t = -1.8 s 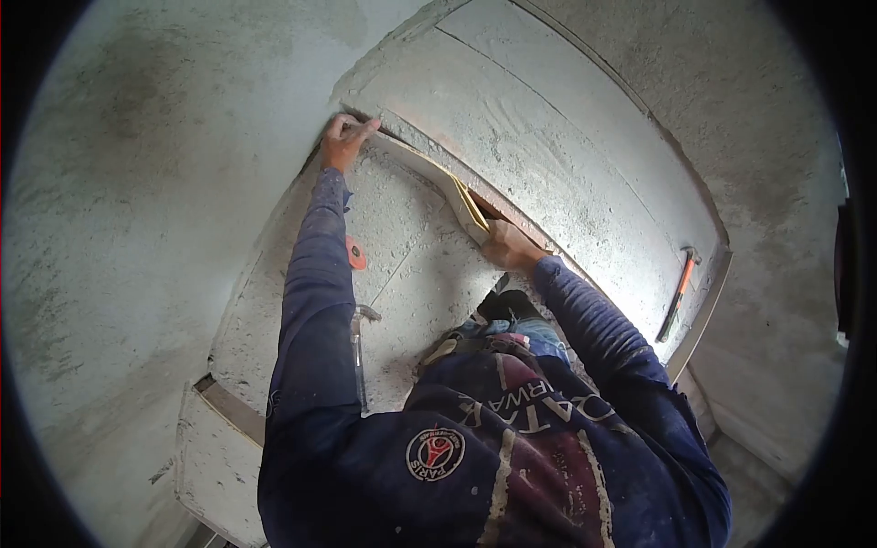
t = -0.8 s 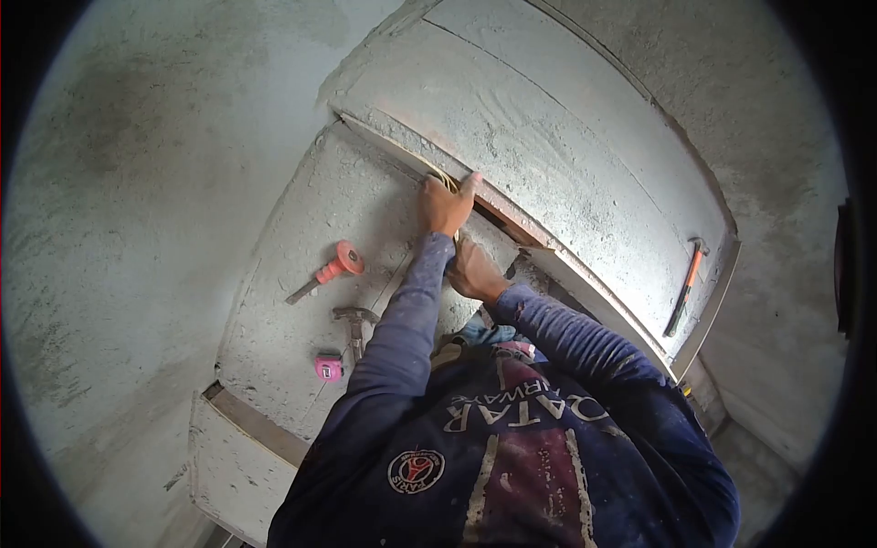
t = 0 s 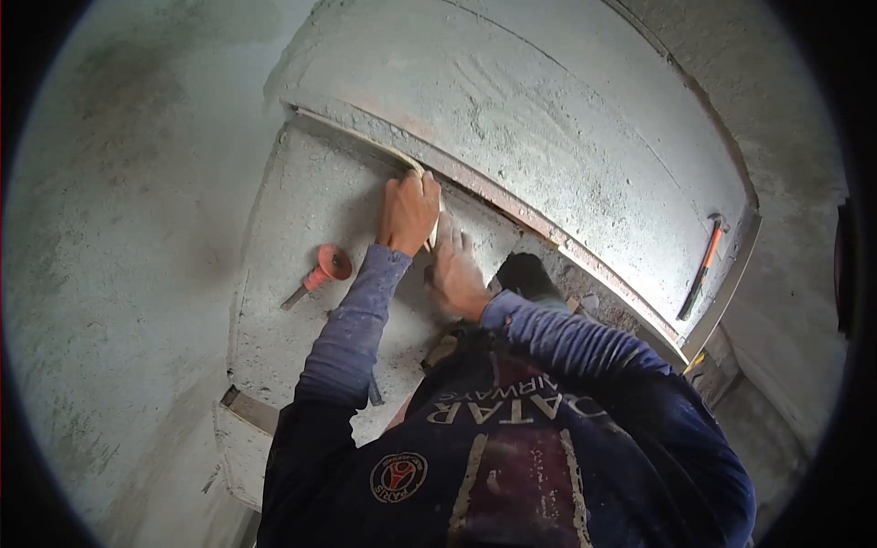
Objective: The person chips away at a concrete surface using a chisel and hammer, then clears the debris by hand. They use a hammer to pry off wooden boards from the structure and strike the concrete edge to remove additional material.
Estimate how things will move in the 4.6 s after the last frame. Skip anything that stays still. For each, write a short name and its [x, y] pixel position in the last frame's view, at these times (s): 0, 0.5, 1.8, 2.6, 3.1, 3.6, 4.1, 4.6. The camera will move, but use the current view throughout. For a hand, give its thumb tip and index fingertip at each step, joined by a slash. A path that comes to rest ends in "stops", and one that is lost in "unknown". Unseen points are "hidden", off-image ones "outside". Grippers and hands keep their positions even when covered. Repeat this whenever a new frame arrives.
thin plywood formwork board: [408, 163] [428, 174] [431, 169] [409, 176] [411, 185] [411, 185] [411, 185] [410, 176]
steel claw hammer with black grip: [374, 390] [374, 390] [374, 390] [374, 390] [360, 369] [348, 349] [327, 397] [431, 215]
left hand: [434, 180]/[419, 190] [427, 224]/[433, 228] [446, 197]/[436, 208] [383, 209]/[380, 199] [338, 309]/[332, 299] [306, 351]/[299, 344] [282, 209]/[289, 185] [406, 234]/[392, 223]
right hand: [429, 275]/[447, 220] [459, 201]/[444, 230] [456, 225]/[463, 231] [387, 222]/[368, 262] [441, 343]/[428, 325] [360, 364]/[350, 345] [382, 366]/[365, 338] [454, 213]/[462, 158]

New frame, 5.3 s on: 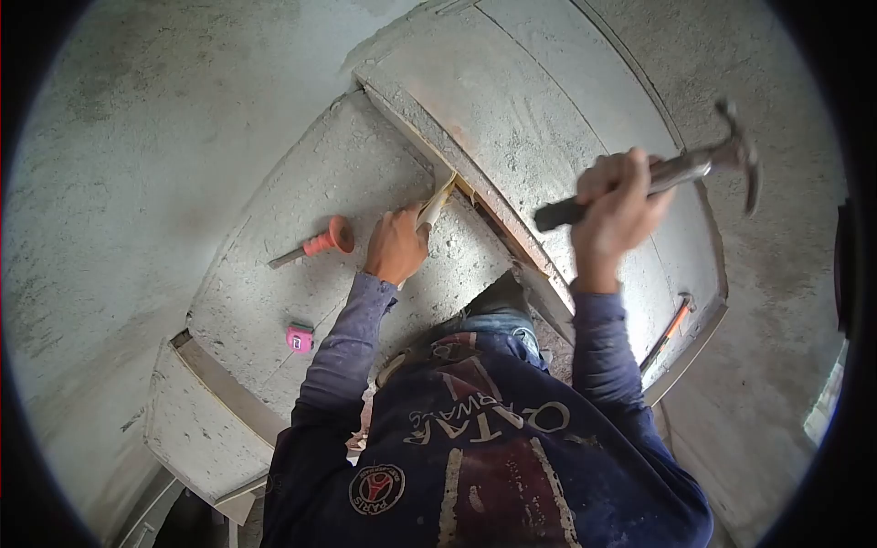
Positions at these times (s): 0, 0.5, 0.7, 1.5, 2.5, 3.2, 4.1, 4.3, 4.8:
thin plywood formwork board: [444, 181] [444, 182] [434, 186] [436, 187] [438, 181] [428, 191] [371, 321] stops
steel claw hammer with black grip: [674, 170] [606, 193] [476, 221] [474, 212] [515, 144] [478, 217] [397, 175] [286, 192] [309, 217]
left hand: [426, 228]/[417, 206] [423, 228]/[412, 205] [423, 231]/[411, 207] [418, 227]/[406, 210] [412, 227]/[403, 205] [399, 242]/[396, 229] [506, 249]/[481, 215] [522, 257]/[489, 214] [518, 263]/[493, 212]
right hand: [637, 149]/[632, 159] [575, 194]/[566, 198] [483, 242]/[480, 242] [487, 218]/[485, 211] [503, 191]/[507, 191] [487, 235]/[493, 219] [446, 228]/[440, 185] [356, 220]/[314, 173] [345, 259]/[329, 224]

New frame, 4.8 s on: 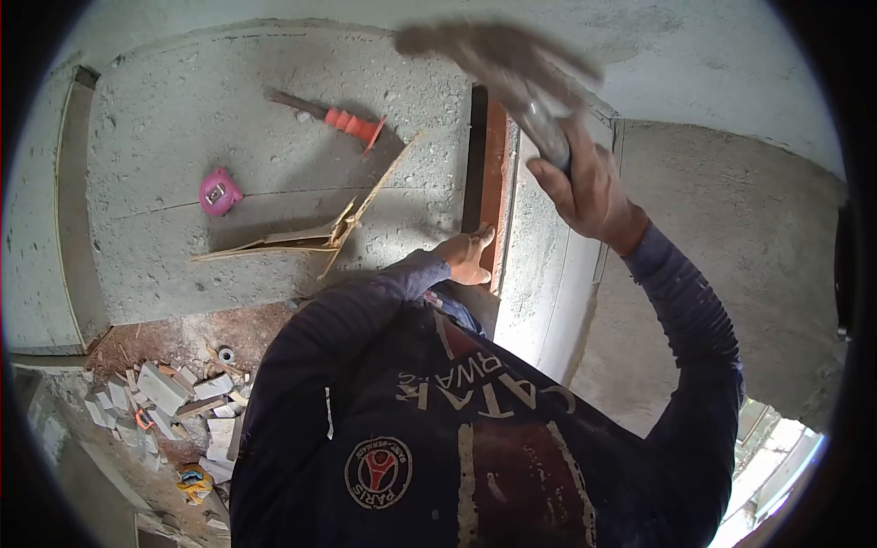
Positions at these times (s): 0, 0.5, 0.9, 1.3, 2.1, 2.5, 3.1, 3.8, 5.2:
thin plywood formwork board: [341, 233] [341, 233] [341, 233] [341, 233] [380, 289] [320, 442] [287, 506] hidden hidden
steel claw hammer with black grip: [532, 112] [523, 146] [516, 136] [582, 174] [472, 390] [349, 492] [213, 492] hidden [529, 384]
left hand: [484, 277]/[486, 227] [483, 279]/[486, 227] [478, 277]/[487, 228] [513, 212]/[500, 168] [359, 326]/[372, 273] [313, 449]/[335, 430] [295, 517]/[303, 509] [325, 424]/[340, 419] [393, 246]/[397, 238]
right hand: [537, 166]/[547, 136] [542, 182]/[555, 162] [528, 182]/[545, 172] [573, 226]/[589, 223] [448, 422]/[451, 419] [333, 503]/[336, 501] [201, 491]/[193, 488] [273, 488]/[278, 490] [513, 407]/[524, 401]

